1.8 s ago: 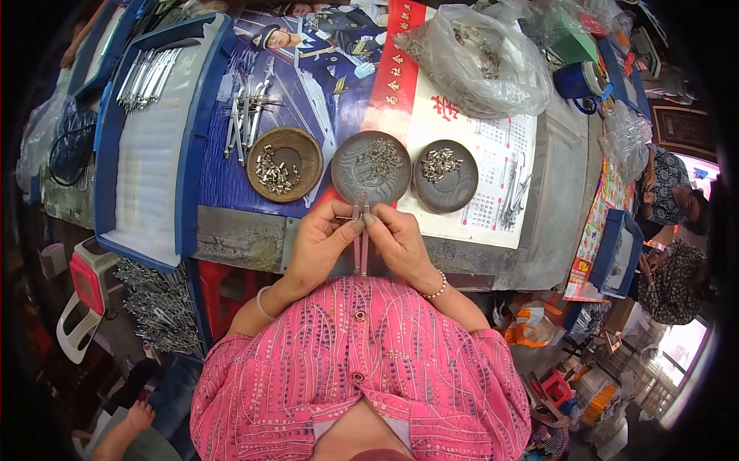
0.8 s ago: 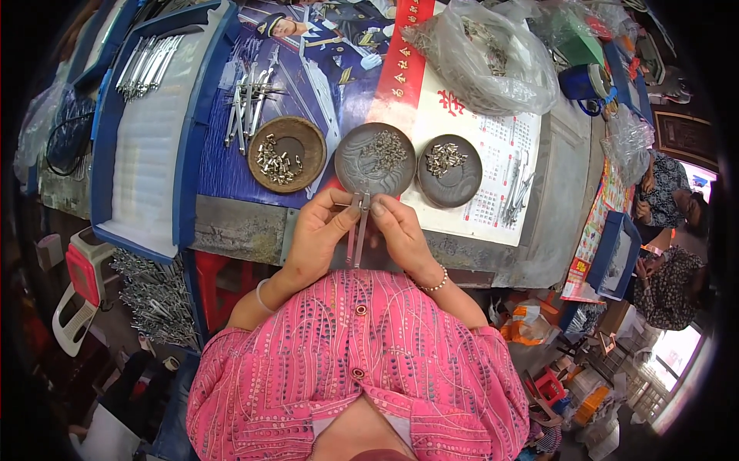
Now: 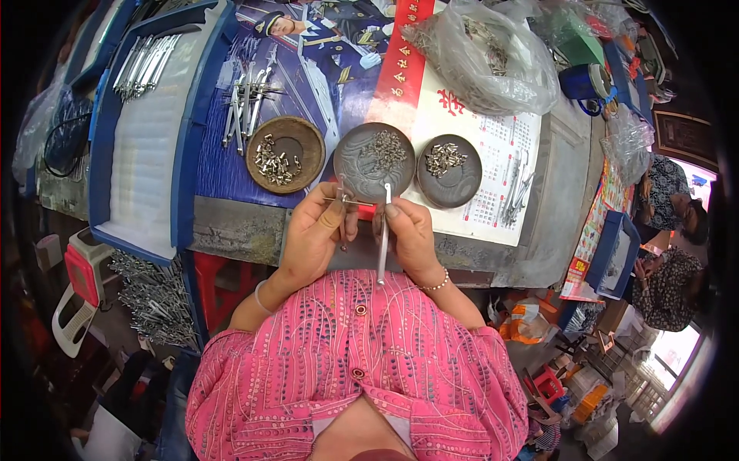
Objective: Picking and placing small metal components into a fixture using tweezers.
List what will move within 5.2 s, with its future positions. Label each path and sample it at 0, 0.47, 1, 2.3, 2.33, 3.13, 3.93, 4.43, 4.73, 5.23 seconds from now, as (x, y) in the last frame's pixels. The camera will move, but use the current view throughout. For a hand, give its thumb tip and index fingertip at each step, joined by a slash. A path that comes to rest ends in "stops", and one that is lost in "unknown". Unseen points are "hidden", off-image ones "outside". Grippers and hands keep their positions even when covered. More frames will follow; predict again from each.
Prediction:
metal compass leg with threaded cross rod: (343, 217) (345, 225) (356, 228) (363, 224) (363, 224) (342, 226) (338, 83) (347, 87) (354, 89) (354, 89)
slim metal compass leg: (385, 234) (401, 236) (389, 217) (489, 193) stops
slim metal compass leg: hidden hidden hidden hidden hidden hidden (520, 194) (521, 182) (522, 175) (464, 174)
left hand: (339, 201)/(347, 196) (348, 211)/(356, 204) (364, 214)/(374, 209) (362, 207)/(370, 205) (362, 207)/(368, 205) (342, 214)/(348, 209) (352, 71)/(341, 72) (359, 79)/(349, 65) (479, 175)/(476, 151) (457, 191)/(461, 181)
right hand: (386, 207)/(377, 227) (401, 196)/(386, 225) (401, 196)/(390, 203) (516, 193)/(518, 192) (512, 192)/(514, 190) (492, 186)/(497, 186) (526, 188)/(526, 182) (520, 173)/(524, 176) (523, 171)/(526, 171) (477, 176)/(483, 173)

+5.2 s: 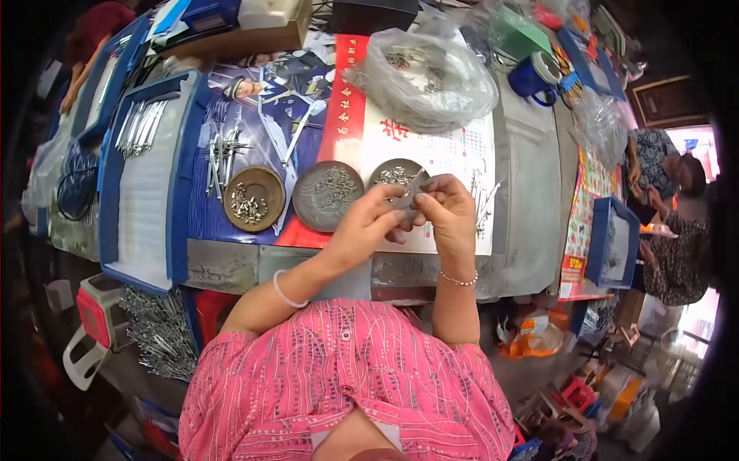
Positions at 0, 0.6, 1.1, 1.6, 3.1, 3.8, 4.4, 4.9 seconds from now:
slim metal compass leg: (409, 194) (368, 225) (362, 239) (353, 238) (367, 236) (369, 235) (379, 249) (380, 248)
left hand: (403, 211)/(409, 201) (358, 221)/(369, 225) (358, 223)/(364, 213) (355, 225)/(362, 217) (354, 240)/(367, 241) (361, 247)/(360, 248) (368, 260)/(357, 255) (369, 265)/(355, 257)
right hand: (422, 193)/(429, 189) (394, 228)/(396, 219) (396, 216)/(394, 211) (388, 223)/(389, 215) (372, 243)/(391, 224) (371, 247)/(374, 239) (376, 252)/(367, 246) (382, 245)/(367, 248)

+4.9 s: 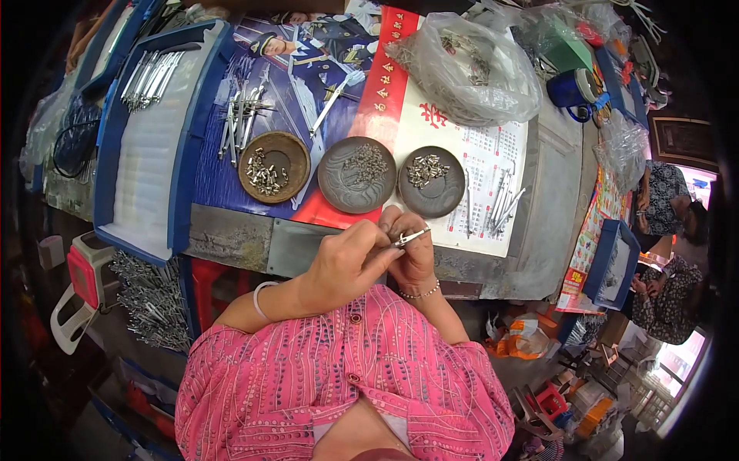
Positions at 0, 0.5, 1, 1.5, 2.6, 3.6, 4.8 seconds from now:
metal compass leg with threaded cross rod: (327, 107) (327, 107) (327, 107) (327, 107) (327, 107) (323, 105) (377, 242)
slim metal compass leg: (406, 239) (406, 253) (405, 255) (396, 250) (398, 244) (415, 240) (398, 223)
left hand: (394, 255)/(380, 245) (392, 268)/(377, 259) (390, 272)/(376, 261) (380, 262)/(366, 255) (385, 249)/(379, 234) (339, 93)/(334, 77) (382, 249)/(383, 233)
right hand: (410, 236)/(391, 235) (407, 248)/(396, 252) (395, 257)/(385, 252) (396, 257)/(382, 246) (410, 214)/(394, 223) (427, 217)/(410, 226) (405, 228)/(388, 227)

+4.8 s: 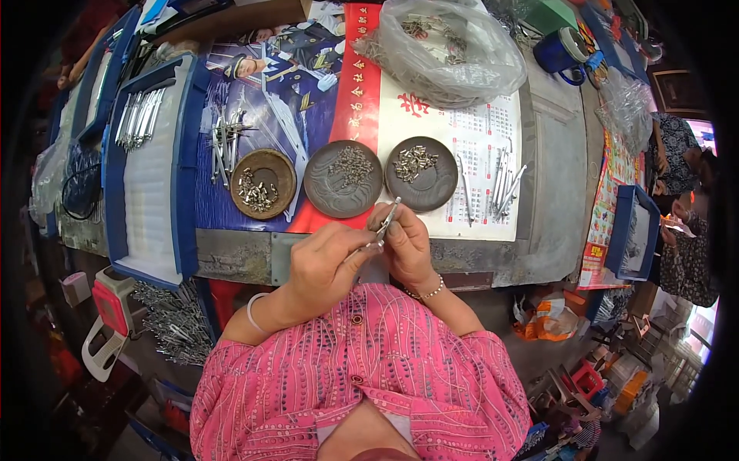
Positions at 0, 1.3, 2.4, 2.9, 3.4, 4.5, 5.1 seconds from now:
metal compass leg with threaded cross rod: (367, 245) (353, 249) (349, 240) (350, 239) (344, 238) (351, 238) (348, 247)
slim metal compass leg: (386, 224) (378, 243) (365, 235) (364, 240) (359, 237) (367, 235) (363, 244)
left hand: (370, 252)/(367, 237) (357, 257)/(363, 238) (354, 260)/(359, 248) (358, 271)/(358, 258) (355, 268)/(355, 255) (359, 263)/(366, 255) (357, 277)/(360, 273)
right hand: (393, 228)/(378, 228) (377, 250)/(376, 241) (368, 223)/(367, 224) (350, 238)/(357, 226) (353, 232)/(357, 228) (354, 223)/(364, 225) (349, 247)/(354, 238)

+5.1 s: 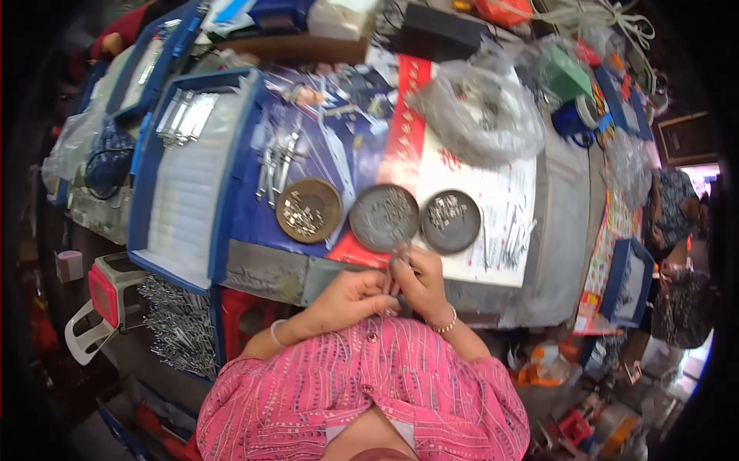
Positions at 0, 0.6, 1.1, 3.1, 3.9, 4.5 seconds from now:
left hand: (392, 305)/(395, 301) (393, 304)/(395, 301) (394, 309)/(394, 303) (388, 298)/(390, 293) (386, 299)/(391, 294) (382, 297)/(391, 286)
right hand: (389, 277)/(392, 271) (390, 276)/(394, 270) (397, 272)/(397, 276) (385, 274)/(389, 255) (386, 275)/(392, 268) (386, 276)/(388, 253)

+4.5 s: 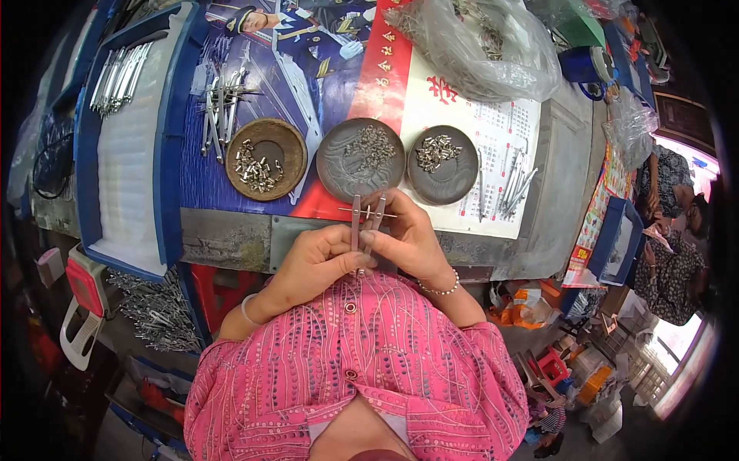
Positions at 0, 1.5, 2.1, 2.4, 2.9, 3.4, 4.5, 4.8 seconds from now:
metal compass leg with threaded cross rod: (354, 230) (358, 223) (378, 233) (372, 239) (363, 236) (375, 212) (374, 222) (373, 222)
slim metal compass leg: (373, 230) (377, 224) (394, 236) (387, 240) (378, 238) (394, 217) stops
left hand: (360, 260)/(370, 244) (364, 250)/(363, 242) (318, 277)/(313, 259) outside outside (368, 245)/(376, 238) (372, 254)/(380, 245) (371, 255)/(380, 245)
right hand: (364, 239)/(364, 206) (357, 228)/(373, 213) (374, 223)/(379, 219) (372, 231)/(377, 225) (368, 227)/(374, 224) (379, 208)/(386, 200) (378, 218)/(379, 208) (372, 224)/(377, 208)

